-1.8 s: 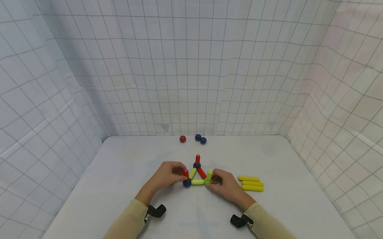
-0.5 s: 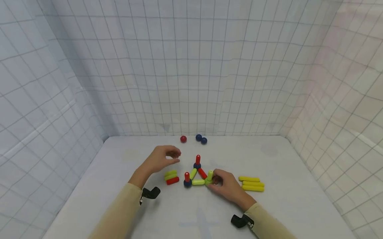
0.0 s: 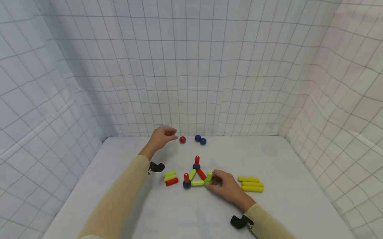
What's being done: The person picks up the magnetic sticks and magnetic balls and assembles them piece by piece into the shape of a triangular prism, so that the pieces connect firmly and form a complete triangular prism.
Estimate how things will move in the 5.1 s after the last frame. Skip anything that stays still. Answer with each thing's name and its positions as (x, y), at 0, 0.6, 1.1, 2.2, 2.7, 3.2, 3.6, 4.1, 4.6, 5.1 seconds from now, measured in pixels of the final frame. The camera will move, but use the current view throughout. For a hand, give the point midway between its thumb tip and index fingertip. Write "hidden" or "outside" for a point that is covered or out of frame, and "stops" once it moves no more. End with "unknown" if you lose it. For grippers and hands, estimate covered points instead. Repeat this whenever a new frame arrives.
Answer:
red magnetic ball: (183, 139) (183, 139) (183, 139) (192, 138) (203, 157) (211, 166) (209, 168) stops
left hand: (171, 134) (175, 136) (177, 138) (186, 139) (196, 156) (205, 166) (203, 169) (204, 170) (197, 144) (189, 127)

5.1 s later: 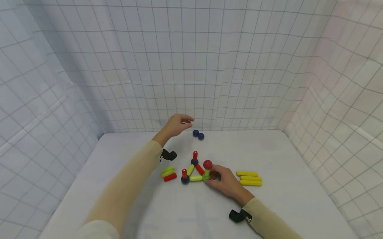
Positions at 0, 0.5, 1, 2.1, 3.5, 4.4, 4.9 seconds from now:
blue magnetic ball: (196, 133) (196, 133) (195, 133) (195, 137) (182, 156) (184, 166) (185, 168)
left hand: (187, 123) (189, 131) (189, 133) (189, 138) (177, 156) (179, 167) (178, 172)

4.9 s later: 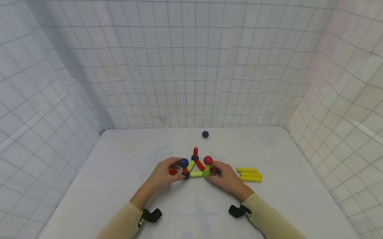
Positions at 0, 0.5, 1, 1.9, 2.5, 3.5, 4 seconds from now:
long yellow magnetic stick: (247, 170) (247, 170) (247, 170) (245, 169) (245, 169) (216, 139) (200, 144)
left hand: (179, 169) (182, 177) stops
right hand: (201, 174) (202, 174) (205, 175) (238, 169) (238, 170) (210, 138) (193, 143)

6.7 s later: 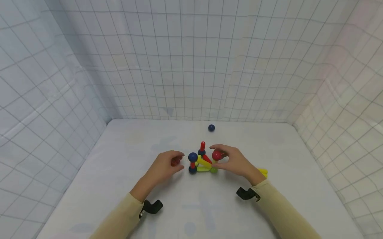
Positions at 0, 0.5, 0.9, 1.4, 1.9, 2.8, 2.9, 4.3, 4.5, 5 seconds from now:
short red magnetic stick: hidden (174, 163) (177, 164) (178, 165) (178, 156) (203, 146) (205, 148) (205, 156) stops
left hand: (178, 162) (170, 164) (171, 164) (172, 166) (174, 158) (197, 148) (198, 150) (199, 156) (196, 151) (184, 168)
right hand: (205, 157) (207, 166) stops

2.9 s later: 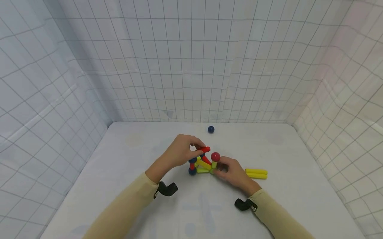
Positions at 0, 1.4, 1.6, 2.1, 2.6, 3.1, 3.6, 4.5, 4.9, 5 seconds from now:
red magnetic ball: (215, 157) (215, 157) (215, 157) (215, 157) (215, 160) (211, 163) (209, 163) (205, 161) (197, 156) (195, 156)
blue magnetic ball: (192, 160) (192, 160) (192, 160) (192, 160) (193, 153) (195, 147) (196, 146) (199, 142) (205, 139) (205, 140)
long yellow magnetic stick: (204, 165) (204, 165) (204, 165) (204, 165) (203, 163) (202, 161) (201, 159) (199, 154) stops
short red magnetic stick: (205, 149) (205, 158) (204, 158) (204, 158) (204, 157) (204, 155) (203, 153) (202, 152) (201, 148) (201, 148)
left hand: (198, 151) (199, 157) (195, 152) (185, 169) (188, 165) (190, 157) (188, 157) (197, 173) (192, 167) (191, 167)
right hand: (207, 169) (207, 169) (207, 168) (207, 168) (207, 171) (203, 173) (209, 166) (212, 160) (210, 166) (210, 167)

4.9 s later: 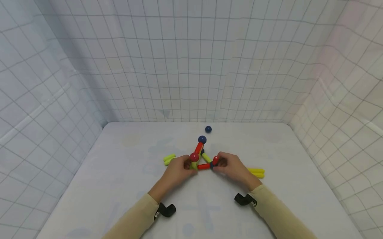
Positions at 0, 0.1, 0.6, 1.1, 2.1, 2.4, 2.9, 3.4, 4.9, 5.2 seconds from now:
long yellow magnetic stick: (256, 171) (256, 171) (256, 171) (256, 171) (252, 171) (250, 167) (246, 164) (244, 162) (214, 143) (206, 151)
right hand: (208, 166) (208, 167) (208, 167) (223, 154) (242, 170) (240, 166) (238, 164) (237, 163) (206, 142) (199, 149)

